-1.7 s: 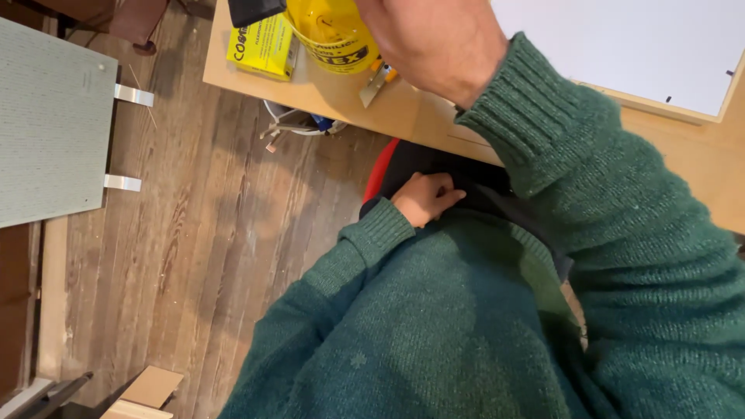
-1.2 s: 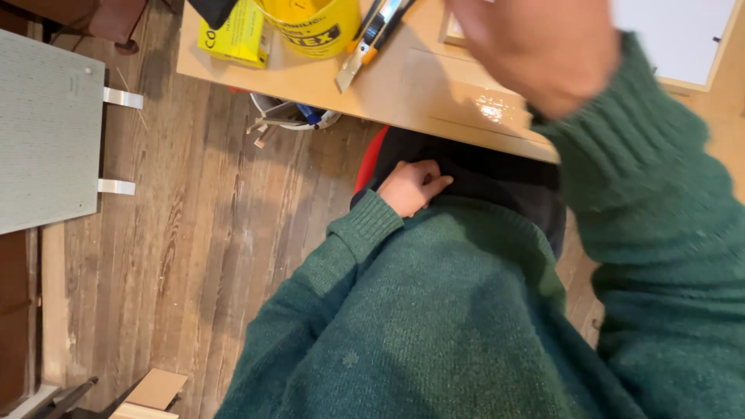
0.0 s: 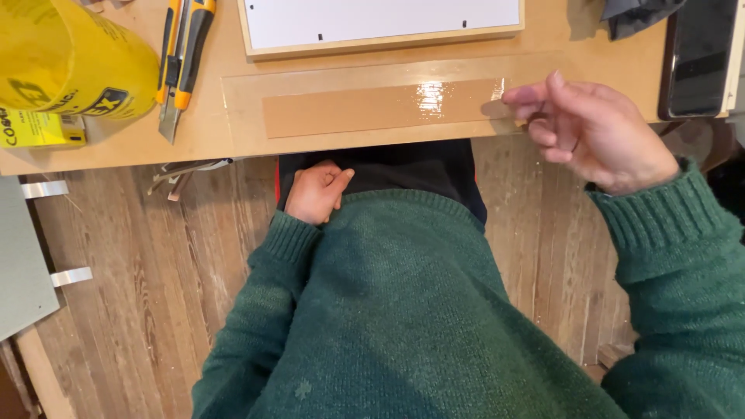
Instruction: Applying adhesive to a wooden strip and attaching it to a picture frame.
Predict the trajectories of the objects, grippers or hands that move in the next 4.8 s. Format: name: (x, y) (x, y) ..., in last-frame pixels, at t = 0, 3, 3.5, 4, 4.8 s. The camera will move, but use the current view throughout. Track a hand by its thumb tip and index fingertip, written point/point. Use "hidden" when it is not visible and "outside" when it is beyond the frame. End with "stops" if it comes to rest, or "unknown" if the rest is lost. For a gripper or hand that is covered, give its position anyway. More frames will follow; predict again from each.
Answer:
brown gummed paper strip: (382, 108) (403, 6) (406, 7) (399, 7) (405, 8)
left hand: (350, 172)/(342, 191) (268, 23)/(259, 33) (267, 25)/(260, 35) (349, 114)/(303, 60) (381, 124)/(322, 48)
right hand: (559, 71)/(508, 99) outside outside outside outside

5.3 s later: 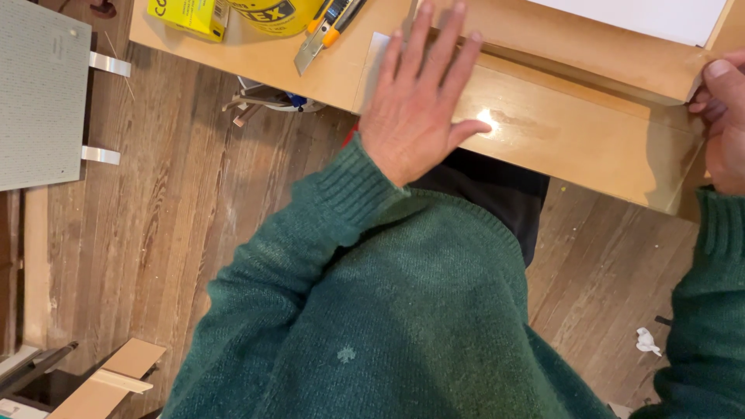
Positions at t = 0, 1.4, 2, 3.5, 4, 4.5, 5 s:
brown gummed paper strip: (559, 42) (562, 42) (561, 43) (580, 43) (626, 43) (640, 46) (648, 52)
left hand: (490, 136)/(473, 37) (465, 125)/(425, 79) (468, 127)/(425, 81) (587, 184)/(554, 123) (573, 179)/(543, 122) (571, 177)/(545, 123) (604, 193)/(582, 131)
right hand: (721, 86)/(712, 88) (719, 95)/(704, 96) (721, 92)/(703, 104) (713, 88)/(715, 86) (704, 72)/(697, 82) (701, 75)/(696, 80) (692, 77)/(684, 85)

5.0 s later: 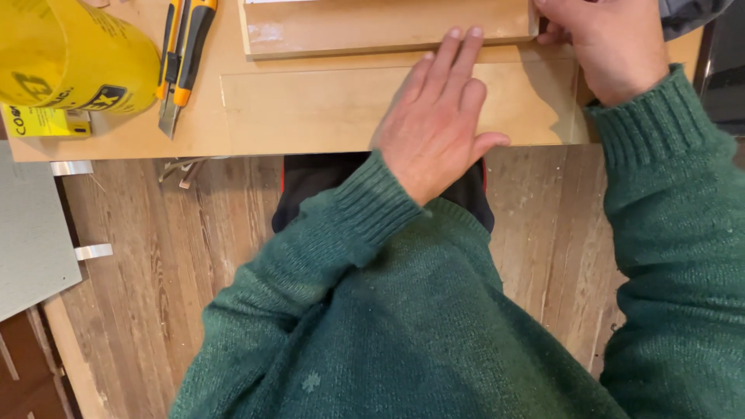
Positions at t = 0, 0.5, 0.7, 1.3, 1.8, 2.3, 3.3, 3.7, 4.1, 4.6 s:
brown gummed paper strip: (390, 23) (395, 21) (401, 21) (390, 21) (363, 37) stops
grey cloth: (696, 14) (696, 14) (696, 14) (696, 14) outside (604, 49) (427, 115) (260, 56) (225, 50) (326, 51)
left hand: (507, 139)/(463, 87) (533, 138)/(490, 85) (535, 138)/(492, 86) (492, 138)/(445, 88) (282, 142)/(230, 119) (406, 168)/(388, 113) (256, 41)/(243, 43) (280, 31)/(265, 36) (274, 3)/(270, 7) (273, 35)/(257, 31)
right hand: outside/(543, 3) (545, 5)/(542, 19) outside/(543, 10) outside/(558, 14) outside (631, 52)/(644, 5) (444, 104)/(451, 62) (315, 50)/(304, 26) (275, 46)/(277, 24) (365, 48)/(366, 32)

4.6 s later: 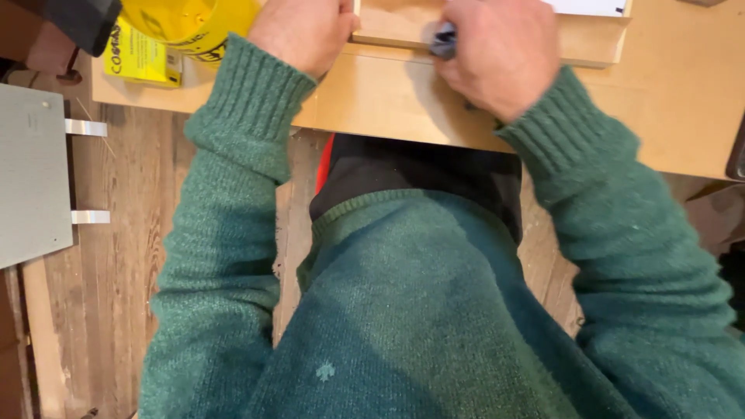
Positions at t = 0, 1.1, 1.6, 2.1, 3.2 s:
grey cloth: (446, 42) (608, 65) (357, 36) (601, 67) (496, 47)
right hand: (449, 52)/(456, 37) (596, 73)/(601, 61) (361, 48)/(376, 19) (590, 72)/(604, 64) (499, 39)/(508, 13)

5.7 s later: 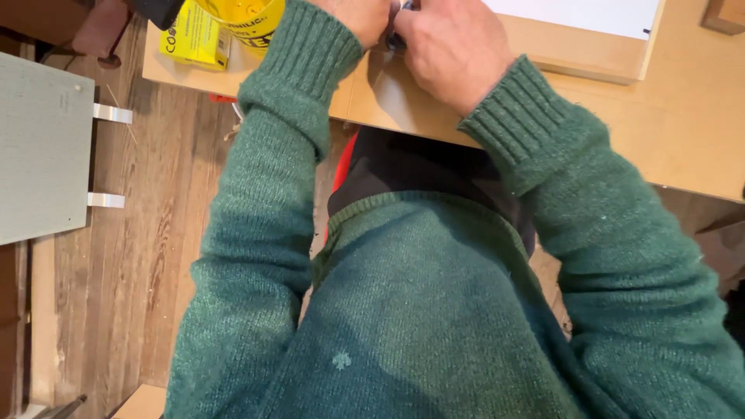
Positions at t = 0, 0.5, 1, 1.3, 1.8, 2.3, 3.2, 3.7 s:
grey cloth: (398, 29) (537, 51) (692, 83) (744, 87) outside outside outside (713, 99)
right hand: (415, 40)/(412, 38) (541, 73)/(538, 55) (696, 96)/(701, 73) (721, 97)/outside (736, 149)/(711, 164) (705, 196)/(656, 210) (743, 139)/outside outside

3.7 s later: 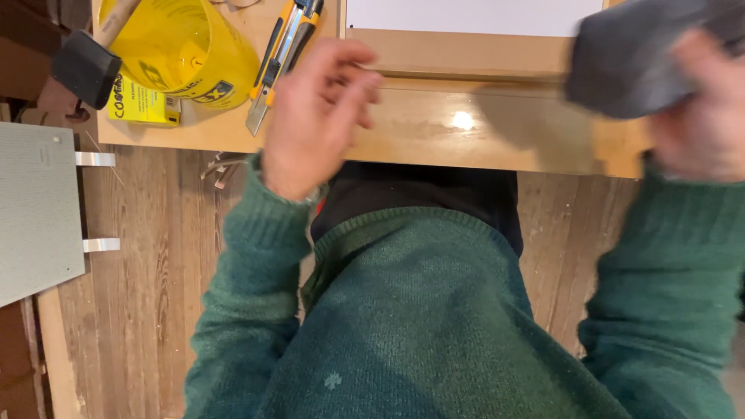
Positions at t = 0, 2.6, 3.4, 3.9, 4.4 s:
grey cloth: (640, 58) (353, 53) (621, 61) (673, 45) outside
left hand: (368, 79)/(366, 54) outside/(325, 3) unknown
right hand: (686, 38)/(679, 11) (361, 44)/(367, 31) (627, 84)/(639, 19) (673, 59)/(675, 47) (467, 49)/(428, 66)

